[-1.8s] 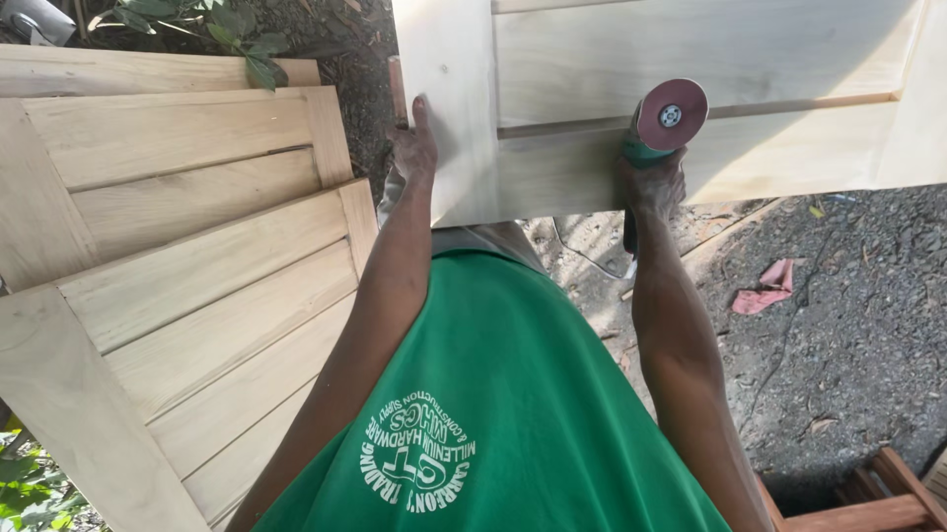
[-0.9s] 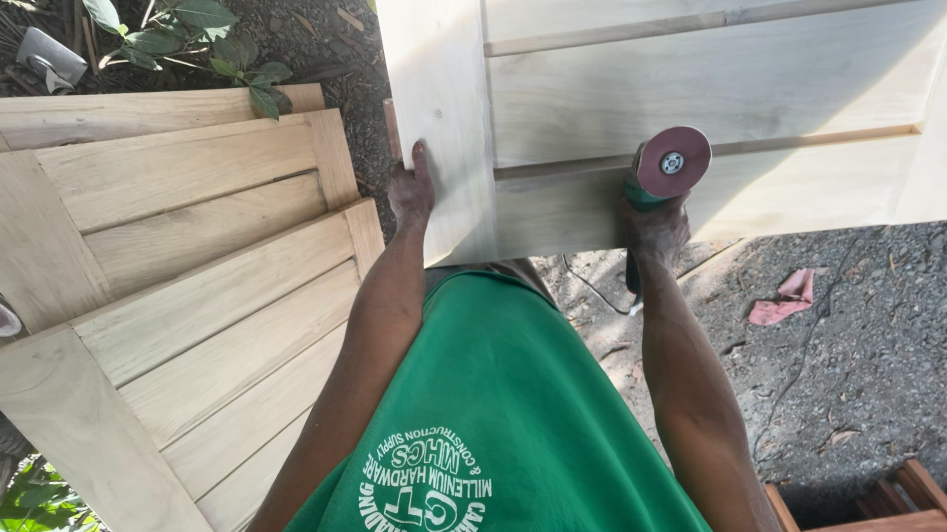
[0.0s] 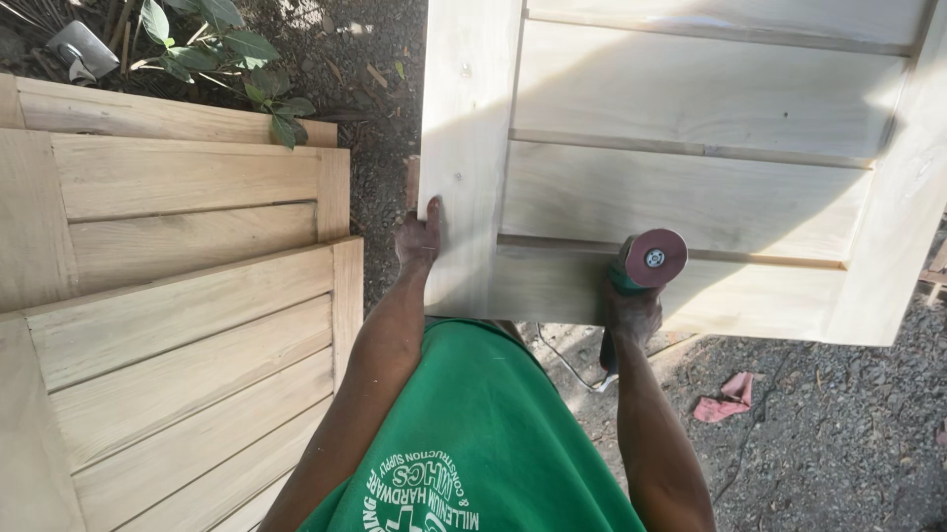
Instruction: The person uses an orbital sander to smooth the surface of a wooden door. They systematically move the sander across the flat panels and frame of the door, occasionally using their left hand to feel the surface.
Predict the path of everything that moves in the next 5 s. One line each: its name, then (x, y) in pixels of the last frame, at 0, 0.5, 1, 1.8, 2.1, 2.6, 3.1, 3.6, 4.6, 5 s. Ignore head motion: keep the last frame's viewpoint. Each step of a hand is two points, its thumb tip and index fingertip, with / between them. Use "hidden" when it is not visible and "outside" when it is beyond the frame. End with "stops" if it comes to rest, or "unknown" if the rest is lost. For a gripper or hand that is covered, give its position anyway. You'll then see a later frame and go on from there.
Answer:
green and grey electric disc sander: (635, 278) (634, 278) (635, 275) (631, 269) (633, 265) (635, 262) (628, 267) (582, 309) (668, 406) (696, 419)
left hand: (436, 199)/(416, 215) (437, 197)/(418, 217) (436, 193)/(414, 210) (432, 183)/(410, 199) (432, 183)/(411, 200) (430, 182)/(412, 197) (435, 190)/(399, 187) (526, 380)/(522, 328) (603, 447)/(615, 382) (624, 451)/(623, 402)
right hand: (605, 276)/(657, 276) (604, 279)/(655, 276) (605, 277)/(653, 277) (602, 273)/(650, 272) (603, 271)/(649, 269) (604, 269)/(650, 268) (600, 268)/(647, 264) (548, 312)/(592, 297) (702, 427)/(690, 381) (698, 436)/(702, 404)

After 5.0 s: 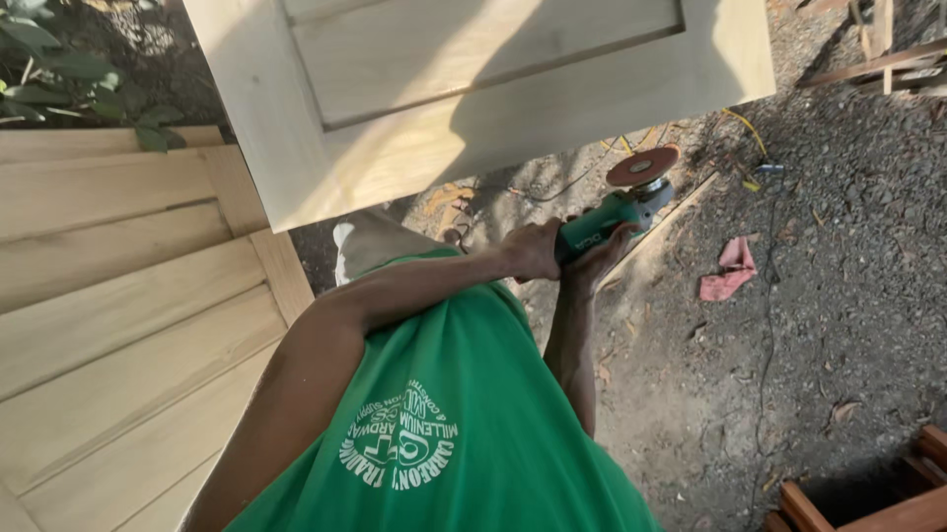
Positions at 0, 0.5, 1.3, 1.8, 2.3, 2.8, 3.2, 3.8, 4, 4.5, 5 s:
green and grey electric disc sander: (610, 219) (575, 196) (486, 235) (518, 235) (483, 234) (633, 178) (596, 163) (461, 159) (533, 133) (471, 139) (483, 137)
left hand: (559, 276)/(550, 240) (561, 235)/(570, 229) (496, 239)/(501, 251) (529, 238)/(527, 245) (492, 235)/(494, 236) (492, 211)/(510, 226) (516, 74)/(514, 118) (420, 57)/(407, 55) (405, 118)/(397, 102) (393, 139)/(378, 116) (393, 138)/(379, 115)
right hand: (609, 224)/(614, 206) (558, 220)/(602, 174) (482, 267)/(504, 212) (504, 254)/(533, 222) (476, 254)/(500, 212) (618, 202)/(651, 170) (587, 183)/(614, 147) (466, 181)/(480, 134) (525, 148)/(546, 113) (475, 158)/(487, 113) (480, 150)/(494, 112)

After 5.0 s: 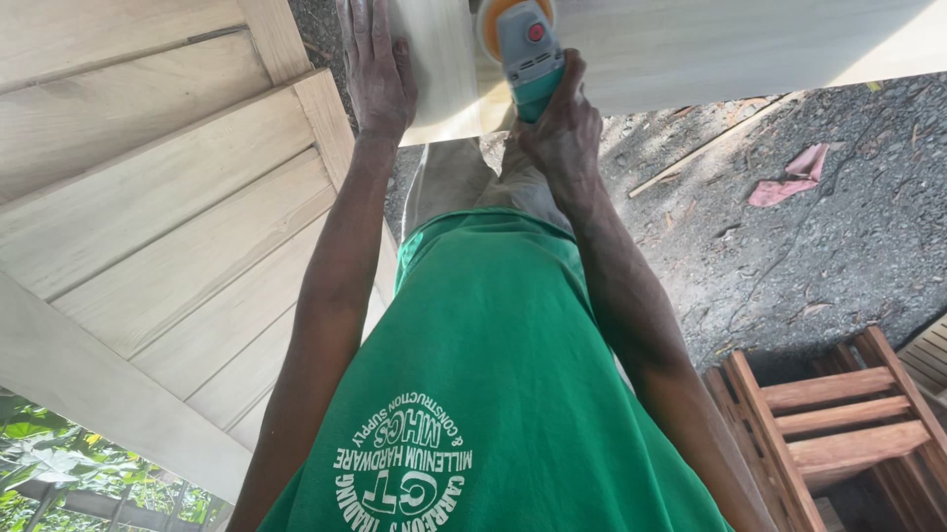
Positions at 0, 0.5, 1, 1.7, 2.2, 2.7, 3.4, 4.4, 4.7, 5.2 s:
green and grey electric disc sander: (536, 84) (574, 94) (691, 81) (540, 101) (686, 113) (829, 95) (913, 89) (433, 136) (465, 157) (425, 151)
left hand: (400, 36)/outside (397, 33)/outside (396, 31)/outside (429, 37)/outside (571, 120)/(550, 59) (608, 131)/(591, 64) (662, 184)/(652, 123) (435, 157)/(453, 133) (468, 170)/(487, 146) (426, 168)/(447, 149)
right hand: (527, 98)/(563, 51) (555, 109)/(604, 67) (659, 104)/(724, 63) (539, 125)/(582, 71) (660, 126)/(726, 90) (788, 120)/(878, 80) (852, 126)/outside (450, 154)/(450, 99) (460, 172)/(477, 123) (441, 164)/(445, 121)

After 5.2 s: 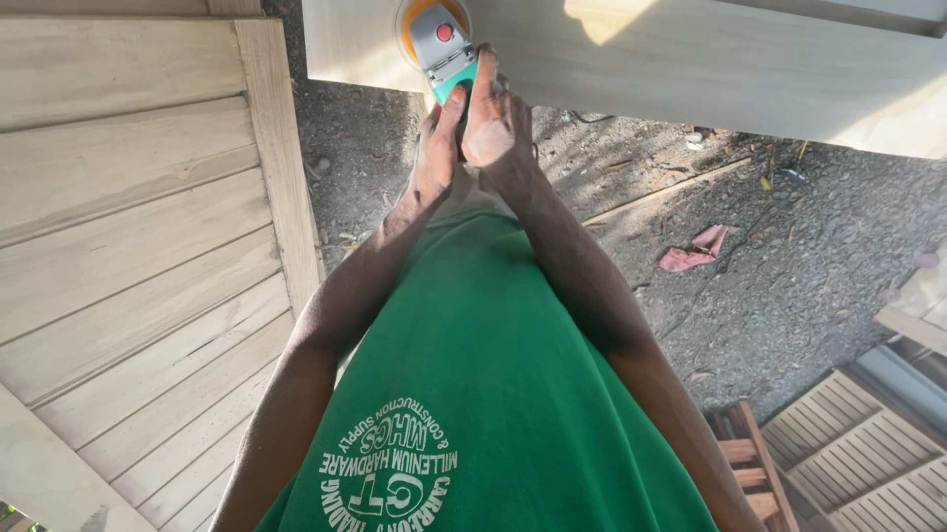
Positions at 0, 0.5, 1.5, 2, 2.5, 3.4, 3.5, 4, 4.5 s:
green and grey electric disc sander: (454, 78) (596, 101) (854, 127) (883, 151) (697, 120) (436, 102) (465, 101) (447, 100) (596, 119)
left hand: (454, 94)/(470, 91) (596, 116)/(600, 115) (532, 28)/outside (626, 185)/(640, 112) (636, 174)/(625, 149) (443, 124)/(452, 107) (472, 125)/(480, 112) (449, 126)/(459, 115) (592, 142)/(592, 133)
right hand: (467, 98)/(493, 43) (574, 112)/(626, 90) (810, 147)/(894, 124) (837, 167)/(917, 155) (662, 139)/(729, 106) (437, 124)/(464, 62) (450, 122)/(495, 68) (450, 125)/(483, 68) (573, 137)/(629, 110)

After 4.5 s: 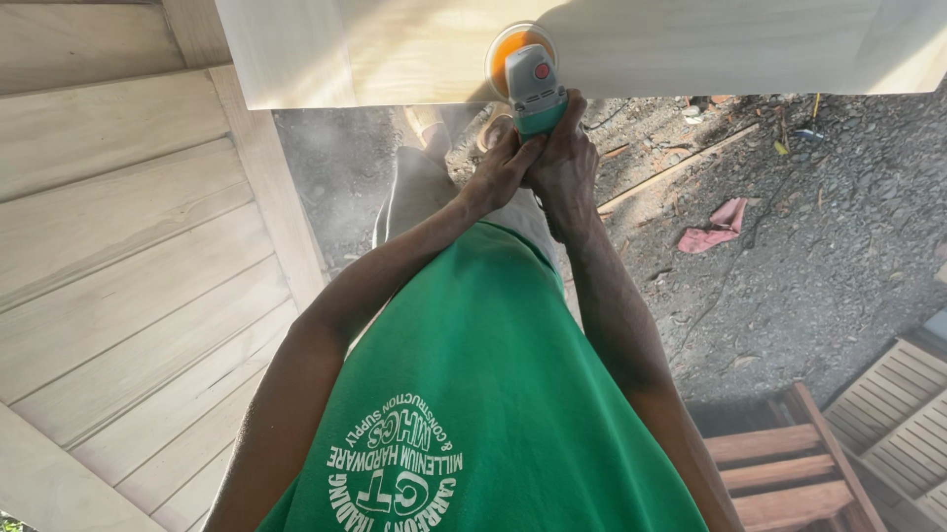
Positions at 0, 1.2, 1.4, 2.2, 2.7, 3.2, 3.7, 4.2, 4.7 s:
green and grey electric disc sander: (539, 112) (849, 47) (760, 37) (710, 33) (605, 50) (680, 53) (831, 58) (617, 43) (413, 87)
left hand: (538, 136)/(543, 129) outside outside (368, 22)/outside (508, 81)/(465, 28) (512, 127)/(480, 80) (520, 126)/(488, 74) (591, 94)/(581, 83) (429, 108)/(441, 95)
right hand: (516, 133)/(565, 97) (796, 79)/(888, 36) (723, 70)/(803, 21) (681, 60)/(746, 12) (593, 78)/(644, 16) (658, 78)/(713, 33) (785, 87)/(879, 42) (593, 64)/(646, 15) (432, 127)/(440, 41)

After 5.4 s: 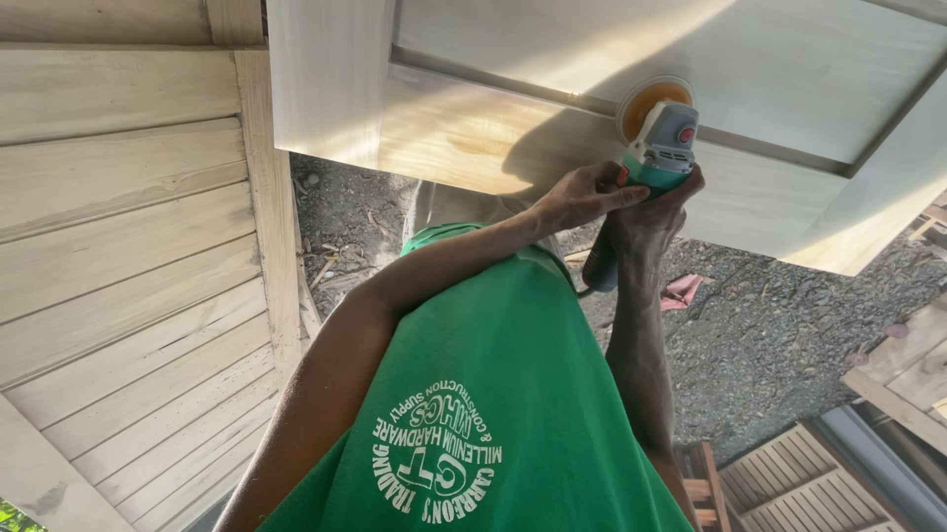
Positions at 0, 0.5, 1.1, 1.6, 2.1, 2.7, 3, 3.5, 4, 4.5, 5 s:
green and grey electric disc sander: (656, 168) (536, 103) (663, 120) (741, 158) (828, 185) (836, 185) (790, 168) (683, 143) (595, 113) (545, 77) (524, 69)
left hand: (639, 196)/(629, 181) (534, 118)/(540, 117) (664, 135)/(636, 155) (746, 174)/(706, 186) (840, 203)/(781, 208) (842, 205)/(783, 211) (798, 186)/(749, 193) (686, 160)/(671, 165) (596, 126)/(589, 135) (543, 94)/(539, 108) (522, 83)/(525, 96)
right hand: (620, 174)/(685, 161) (515, 116)/(576, 72) (632, 130)/(703, 106) (714, 160)/(789, 141) (795, 181)/(871, 175) (802, 185)/(879, 177) (760, 172)/(841, 155) (657, 154)/(728, 124) (570, 121)/(635, 85) (516, 92)/(581, 51) (499, 87)/(563, 41)

